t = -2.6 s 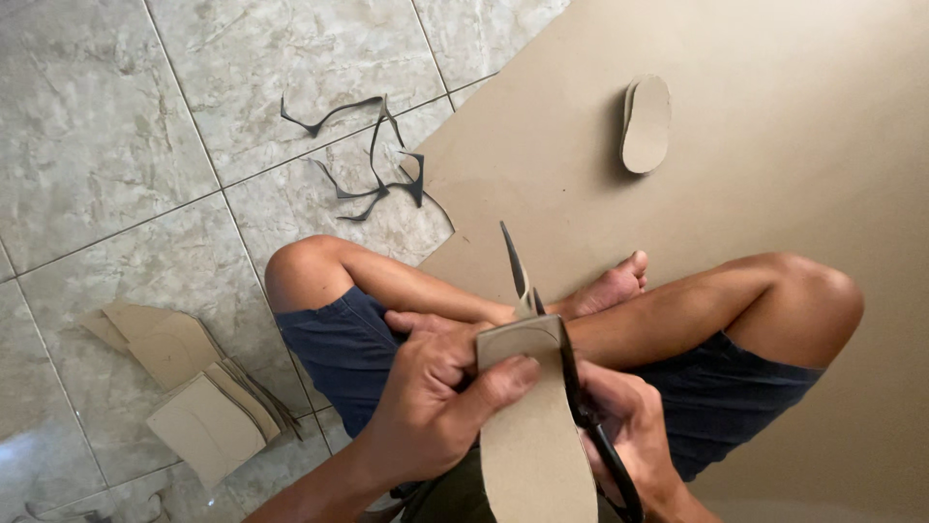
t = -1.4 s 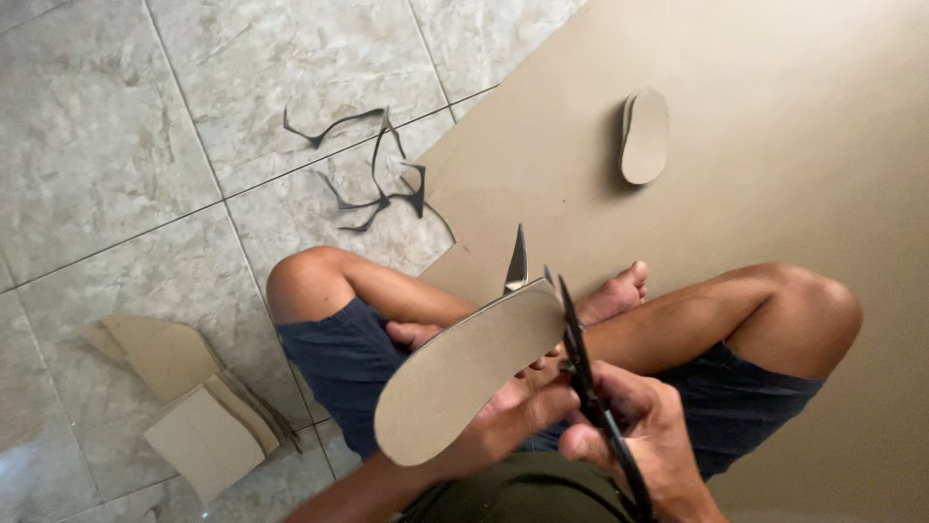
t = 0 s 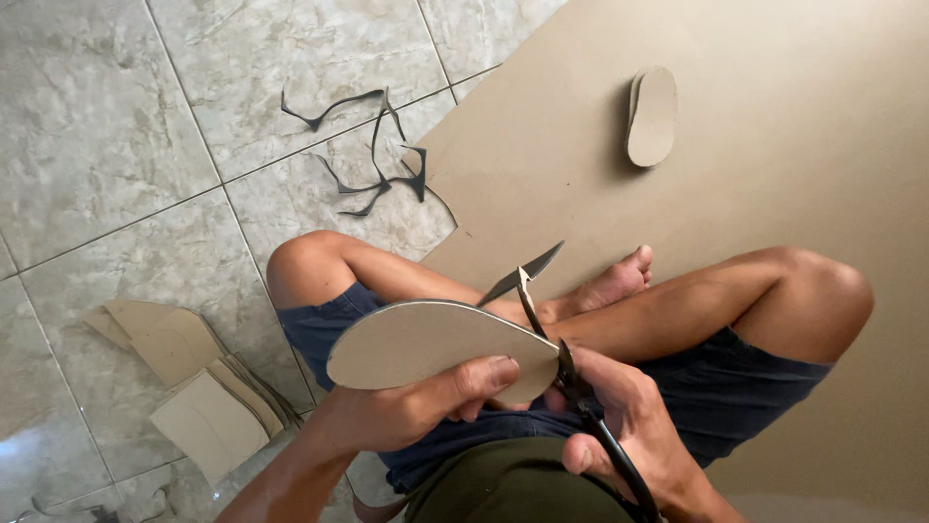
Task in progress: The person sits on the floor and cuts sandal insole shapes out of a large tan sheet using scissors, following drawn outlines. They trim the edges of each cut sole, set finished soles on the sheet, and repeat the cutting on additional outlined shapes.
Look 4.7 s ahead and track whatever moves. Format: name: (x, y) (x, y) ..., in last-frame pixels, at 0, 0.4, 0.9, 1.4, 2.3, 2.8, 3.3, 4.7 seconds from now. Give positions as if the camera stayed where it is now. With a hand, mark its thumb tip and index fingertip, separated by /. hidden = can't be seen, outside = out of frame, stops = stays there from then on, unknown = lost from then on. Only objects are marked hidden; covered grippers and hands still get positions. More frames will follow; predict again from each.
black scissors: (584, 405) (571, 397) (620, 359) (601, 354) (575, 377) (628, 327) (635, 318) (691, 341)
tan insole with dark backing: (441, 349) (436, 324) (532, 345) (528, 316) (437, 298) (537, 319) (573, 286) (617, 300)
tan outlined insole piece with dark backing: (523, 272) (503, 283) (555, 244) (555, 244) (555, 244) (555, 244) (555, 244) (551, 256)
left hand: (500, 362)/(510, 374) (489, 359)/(510, 342) (512, 321)/(517, 272) (512, 321)/(526, 302) (446, 327)/(483, 322) (514, 346)/(525, 307) (574, 309)/(585, 277) (556, 293)/(572, 263)
right hand: (576, 459)/(539, 385) (576, 469)/(562, 420) (567, 400)/(560, 389) (571, 370)/(562, 348) (576, 439)/(565, 397) (583, 363)/(574, 346) (621, 319)/(596, 341) (638, 349)/(634, 337)

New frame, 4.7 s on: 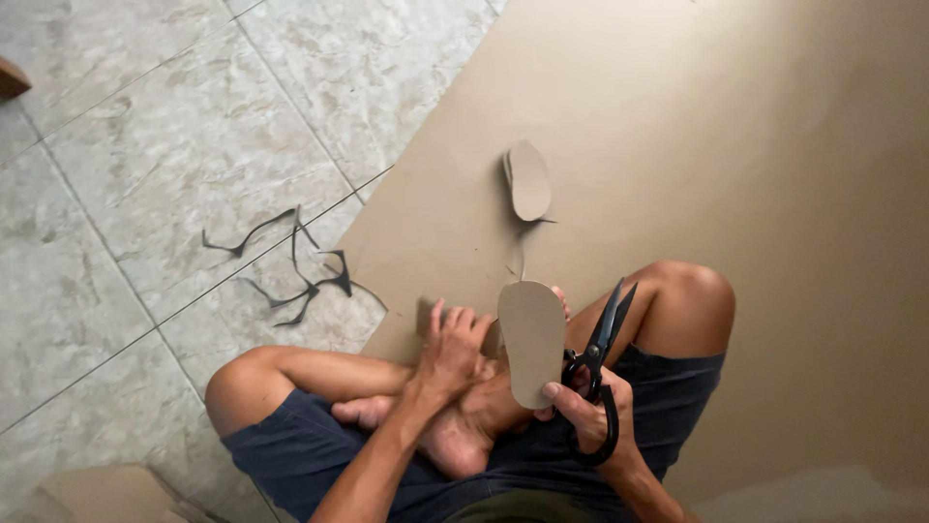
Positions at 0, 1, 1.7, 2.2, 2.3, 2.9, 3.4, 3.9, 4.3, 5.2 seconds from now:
black scissors: (592, 366) (500, 383) (472, 426) (482, 423) (485, 425) (484, 429) (479, 435) (480, 441) (482, 409) (477, 427)
tan insole with dark backing: (531, 344) (529, 177) stops
tan outlined insole piece with dark backing: (453, 323) (400, 342) (327, 478) (340, 473) (337, 476) (338, 493) (322, 509) (300, 519) (298, 429) (293, 445)
left hand: (481, 351)/(488, 320) (392, 324)/(398, 307) (380, 399)/(401, 400) (381, 399)/(406, 396) (379, 401)/(404, 397) (395, 414)/(417, 418) (395, 430)/(419, 432) (387, 445)/(401, 451) (419, 407)/(428, 388) (394, 403)/(409, 414)
right hand: (551, 385)/(547, 375) (493, 397)/(491, 415) (435, 436)/(425, 381) (450, 443)/(451, 416) (453, 441)/(454, 416) (464, 453)/(457, 422) (455, 470)/(446, 430) (461, 483)/(453, 452) (465, 463)/(456, 421) (462, 468)/(454, 423)

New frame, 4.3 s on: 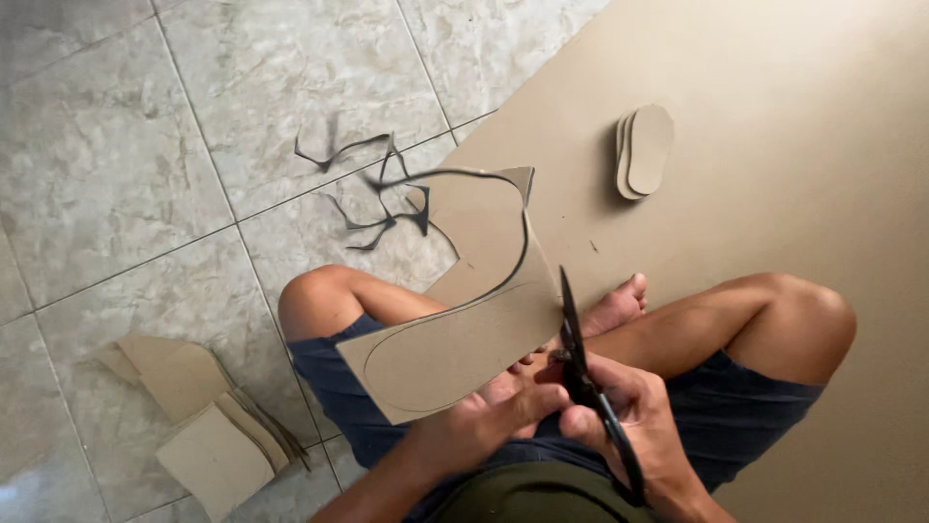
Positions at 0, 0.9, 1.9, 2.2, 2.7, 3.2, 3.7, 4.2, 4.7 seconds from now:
black scissors: (584, 381) (576, 397) (564, 402) (565, 408) (569, 414) (579, 426) (593, 443) (592, 435) (586, 424)
tan outlined insole piece with dark backing: (450, 354) (443, 370) (439, 319) (442, 316) (467, 315) (494, 351) (505, 368) (525, 403) (524, 427)
left hand: (527, 362)/(531, 345) (504, 352)/(513, 367) (497, 354)/(495, 360) (493, 363)/(488, 362) (479, 330)/(492, 335) (506, 356)/(517, 367) (500, 350)/(509, 370) (517, 375)/(529, 396) (521, 390)/(525, 420)
right hand: (565, 429)/(545, 385) (565, 434)/(542, 387) (565, 453)/(533, 398) (570, 461)/(534, 399) (556, 449)/(532, 382) (550, 439)/(546, 399) (553, 440)/(553, 408) (548, 445)/(556, 410) (565, 433)/(562, 410)

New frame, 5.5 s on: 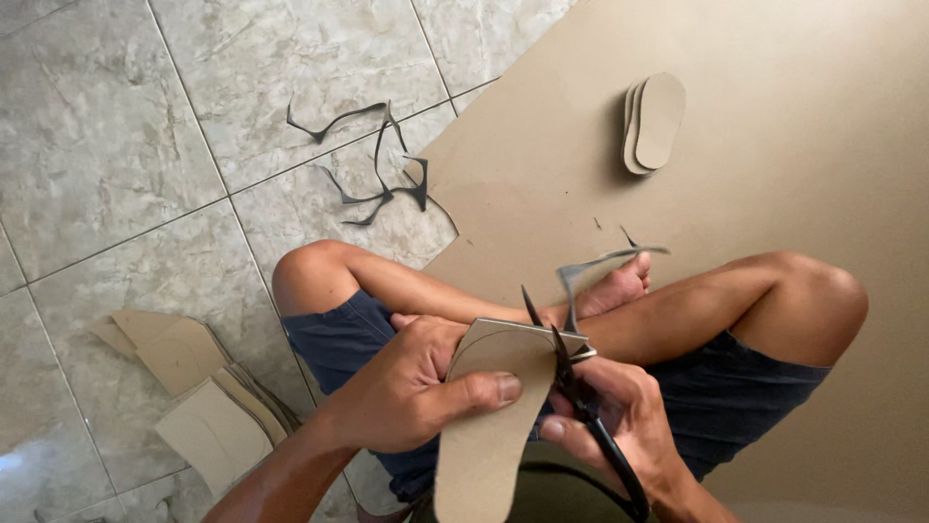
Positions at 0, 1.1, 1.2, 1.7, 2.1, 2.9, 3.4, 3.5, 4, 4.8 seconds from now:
black scissors: (573, 392) (571, 380) (569, 381) (564, 380) (562, 382) (558, 392) (562, 401) (562, 398) (589, 356) (584, 396)
tan outlined insole piece with dark backing: (491, 418) (455, 356) (451, 354) (437, 337) (438, 339) (436, 340) (436, 342) (437, 340) (485, 336) (512, 303)
long thin offcut strip: hidden hidden hidden hidden hidden (516, 251) (497, 254) (503, 257) (519, 176) (519, 176)
left hand: (504, 388)/(529, 388) (493, 340)/(512, 339) (496, 339)/(514, 342) (488, 340)/(503, 358) (489, 351)/(506, 363) (467, 366)/(494, 354) (456, 366)/(485, 340) (457, 364)/(485, 342) (500, 314)/(497, 273) (496, 307)/(510, 295)
right hand: (547, 426)/(553, 400) (564, 427)/(541, 371) (566, 431)/(539, 373) (561, 439)/(543, 390) (568, 445)/(545, 398) (557, 466)/(565, 424) (549, 455)/(577, 430) (547, 449)/(576, 431) (562, 390)/(546, 376) (547, 365)/(550, 364)

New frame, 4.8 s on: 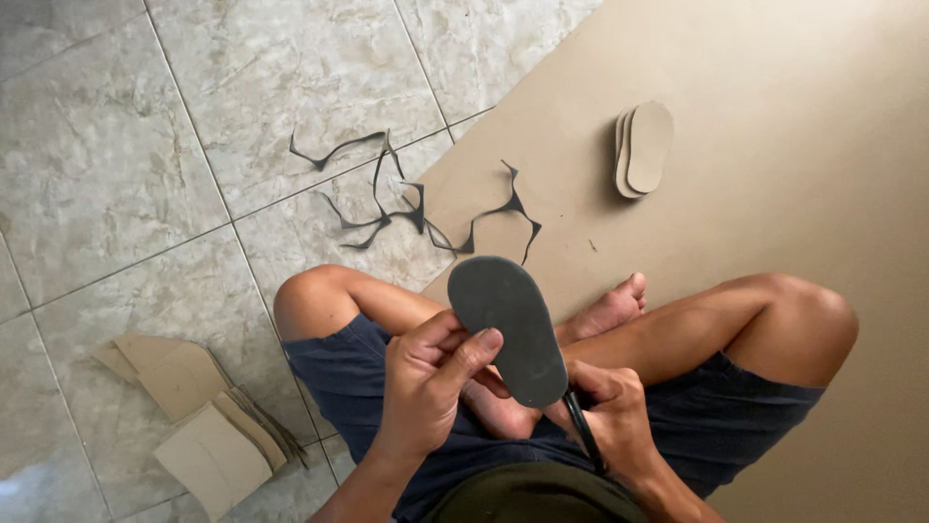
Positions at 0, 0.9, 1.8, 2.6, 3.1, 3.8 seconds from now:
black scissors: (579, 421) (605, 353) (682, 241) (636, 254) (621, 252) (456, 311)
tan outlined insole piece with dark backing: (508, 328) (508, 325) (656, 144) stops
bunch of thin dark scraps: (373, 190) (373, 190) (373, 190) (373, 190) (387, 225) outside
long thin offcut strip: (512, 208) (512, 208) (529, 210) (410, 187) (421, 209) hidden
left hand: (491, 337)/(504, 325) (501, 333)/(509, 320) (551, 276)/(535, 259) (420, 206)/(323, 113) (383, 222)/(373, 180) outside
right hand: (543, 391)/(546, 389) (589, 365)/(574, 380) (650, 242)/(661, 246) (606, 259)/(626, 250) (587, 250)/(605, 251) (432, 350)/(436, 302)

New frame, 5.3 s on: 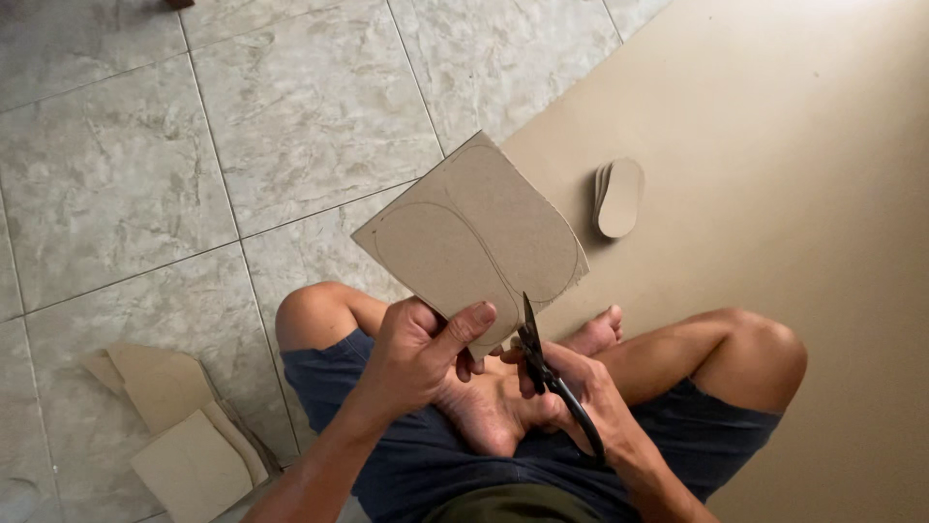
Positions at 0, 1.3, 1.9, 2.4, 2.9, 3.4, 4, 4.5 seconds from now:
black scissors: (543, 372) (545, 406) (550, 410) (549, 402) (566, 419) (557, 417) (554, 410) (546, 410)
tan sheet with two sole outlines: (472, 240) (492, 308) (495, 309) (498, 318) (513, 332) (511, 349) (515, 380) (498, 396)
left hand: (485, 310)/(493, 335) (478, 343)/(482, 387) (480, 335)/(485, 375) (484, 347)/(487, 370) (486, 336)/(495, 357) (485, 340)/(491, 361) (499, 353)/(507, 368) (495, 367)/(507, 375)
right hand: (540, 400)/(512, 363) (513, 409)/(514, 383) (524, 417)/(525, 402) (549, 435)/(535, 422) (527, 420)/(530, 389) (528, 424)/(534, 403) (535, 426)/(539, 411) (527, 434)/(531, 417)

